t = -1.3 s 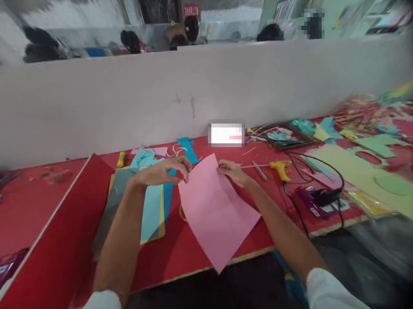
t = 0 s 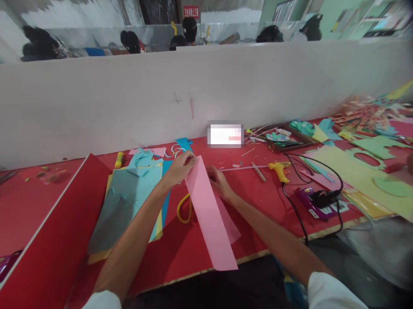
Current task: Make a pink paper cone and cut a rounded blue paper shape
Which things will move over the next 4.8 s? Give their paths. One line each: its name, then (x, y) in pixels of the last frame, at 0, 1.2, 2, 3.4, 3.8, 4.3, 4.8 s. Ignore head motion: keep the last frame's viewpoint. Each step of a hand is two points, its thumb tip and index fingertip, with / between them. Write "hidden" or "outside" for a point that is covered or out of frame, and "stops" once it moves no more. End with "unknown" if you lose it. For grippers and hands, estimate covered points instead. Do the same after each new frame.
pink paper sheet: (212, 213) (213, 214) (209, 219) (209, 205) (213, 206) (223, 204) (221, 203)
left hand: (197, 158)/(192, 163) (194, 165)/(190, 166) (201, 168)/(204, 158) (206, 157)/(207, 146) (205, 157)/(206, 146) (207, 157)/(209, 146) (207, 157)/(208, 150)
right hand: (202, 175)/(202, 173) (209, 180)/(198, 174) (205, 173)/(210, 177) (212, 165)/(216, 170) (210, 167)/(214, 170) (209, 166)/(214, 171) unknown

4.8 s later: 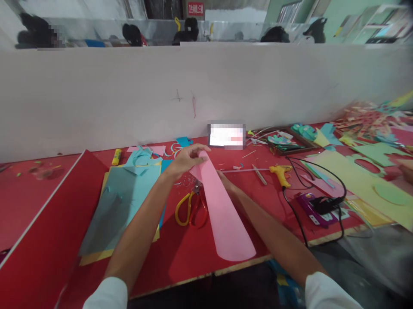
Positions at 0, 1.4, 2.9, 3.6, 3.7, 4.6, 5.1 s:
pink paper sheet: (221, 206) (230, 200) (225, 208) (223, 204) (221, 204) (225, 207) (222, 203)
left hand: (208, 158)/(209, 151) (193, 169)/(204, 155) (205, 158)/(208, 154) (203, 155)/(205, 151) (203, 155)/(205, 151) (206, 151)/(207, 152) (201, 147)/(199, 154)

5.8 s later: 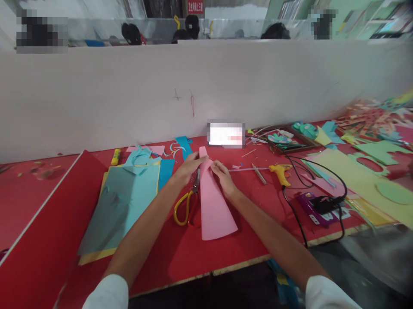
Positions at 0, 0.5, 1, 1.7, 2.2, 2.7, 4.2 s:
pink paper sheet: (212, 199) (200, 187) (202, 187) (207, 192) (205, 191) (206, 192) (199, 179)
left hand: (212, 157)/(207, 157) (193, 142)/(191, 145) (196, 141)/(190, 145) (208, 149)/(202, 149) (206, 147)/(201, 147) (208, 148)/(202, 147) (192, 137)/(185, 135)
right hand: (210, 164)/(214, 172) (205, 172)/(197, 163) (204, 174)/(195, 167) (205, 170)/(200, 168) (207, 169)/(201, 170) (207, 166)/(200, 169) (205, 173)/(196, 166)

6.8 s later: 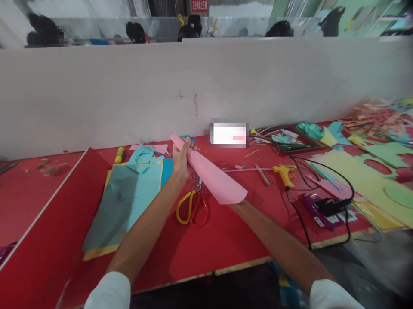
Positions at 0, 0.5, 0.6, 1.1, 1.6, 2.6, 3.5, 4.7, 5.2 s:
pink paper sheet: (210, 174) (212, 175) (211, 176) (202, 171) (196, 166) (190, 165) (191, 163) (192, 164) (192, 167)
left hand: (191, 136)/(187, 142) (196, 136)/(191, 144) (197, 136)/(190, 144) (190, 134)/(183, 142) (176, 130)/(171, 138) (163, 125)/(160, 137) (177, 130)/(174, 140) (180, 131)/(177, 140) (181, 131)/(177, 141)

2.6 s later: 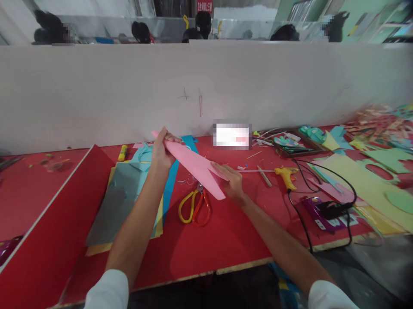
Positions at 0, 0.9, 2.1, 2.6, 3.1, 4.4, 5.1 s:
pink paper sheet: (194, 164) (195, 162) (196, 164) (196, 166) (196, 166) (197, 165) (204, 182)
left hand: (168, 124)/(165, 136) (182, 130)/(178, 139) (185, 130)/(182, 139) (186, 131)/(182, 140) (186, 132)/(181, 141) (184, 129)/(178, 138) (217, 151)/(208, 150)
right hand: (221, 174)/(211, 163) (222, 176)/(212, 163) (218, 174)/(210, 163) (212, 179)/(204, 169) (214, 180)/(208, 163) (214, 174)/(210, 160) (203, 180)/(198, 178)

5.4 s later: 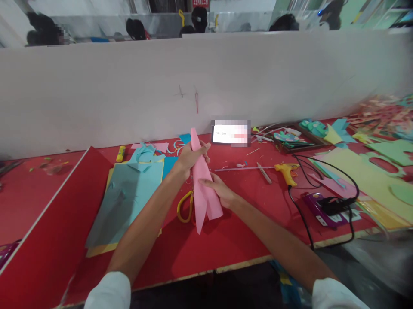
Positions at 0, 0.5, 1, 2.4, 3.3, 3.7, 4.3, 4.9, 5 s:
pink paper sheet: (203, 182) (207, 183) (213, 182) (187, 157) (190, 159) (190, 159) (190, 180) (203, 188) (205, 187)
left hand: (213, 143)/(204, 146) (213, 149)/(209, 145) (203, 137)/(199, 145) (161, 124)/(157, 133) (171, 123)/(165, 132) (170, 123)/(165, 132) (194, 133)/(189, 139) (221, 149)/(213, 150) (220, 151)/(215, 149)
right hand: (198, 180)/(197, 177) (207, 173)/(201, 172) (209, 170)/(206, 174) (212, 165)/(211, 163) (202, 177)/(204, 165) (202, 178)/(202, 167) (212, 167)/(199, 172) (199, 175)/(198, 168) (201, 174)/(200, 167)

